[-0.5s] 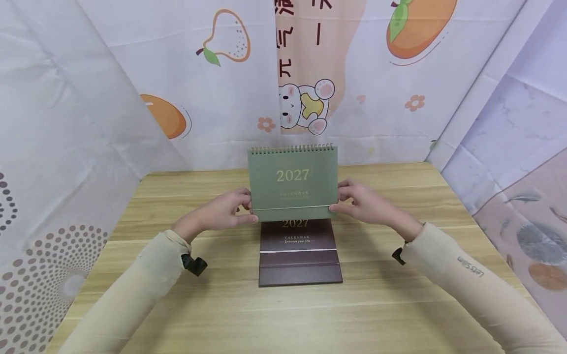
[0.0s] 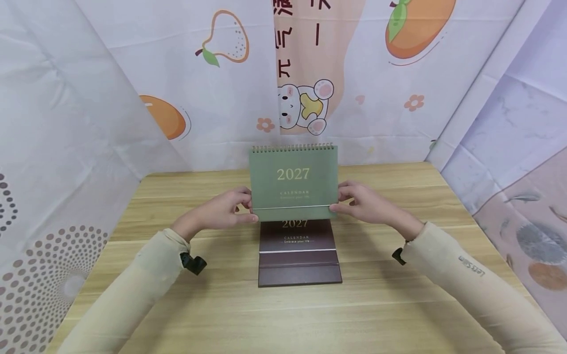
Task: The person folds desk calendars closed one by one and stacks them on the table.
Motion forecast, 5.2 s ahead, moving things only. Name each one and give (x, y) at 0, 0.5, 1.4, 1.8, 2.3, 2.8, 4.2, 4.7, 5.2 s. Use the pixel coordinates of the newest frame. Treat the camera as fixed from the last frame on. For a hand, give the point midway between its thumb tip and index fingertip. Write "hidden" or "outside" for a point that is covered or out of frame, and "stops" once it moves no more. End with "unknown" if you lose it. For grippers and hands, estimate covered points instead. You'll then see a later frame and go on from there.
green 2027 desk calendar: (294, 183) (293, 184) (291, 184) (291, 184) (292, 186) (292, 188) (291, 193) (293, 195) (295, 207)
left hand: (250, 220) (250, 220) (249, 220) (250, 219) (246, 219) (246, 218) (247, 191) (249, 190) (253, 202)
right hand: (335, 210) (334, 211) (334, 212) (333, 212) (331, 210) (328, 206) (330, 186) (331, 188) (330, 208)

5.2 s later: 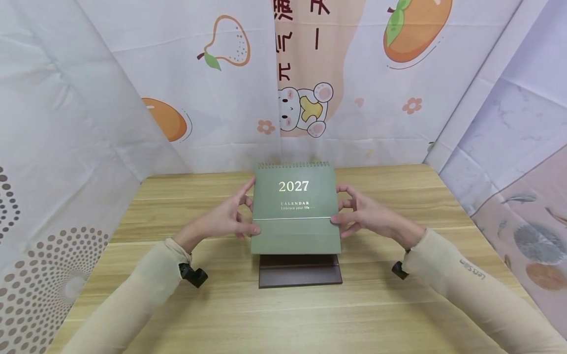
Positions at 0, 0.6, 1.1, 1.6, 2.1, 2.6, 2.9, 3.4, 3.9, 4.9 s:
green 2027 desk calendar: (295, 207) (297, 227) (298, 235) (298, 238) stops
left hand: (254, 203) (257, 223) (260, 232) (261, 233) (262, 233) (262, 234) (263, 234) (267, 233) (266, 237) (267, 244)
right hand: (330, 208) (329, 225) (328, 230) (328, 234) (327, 240) stops

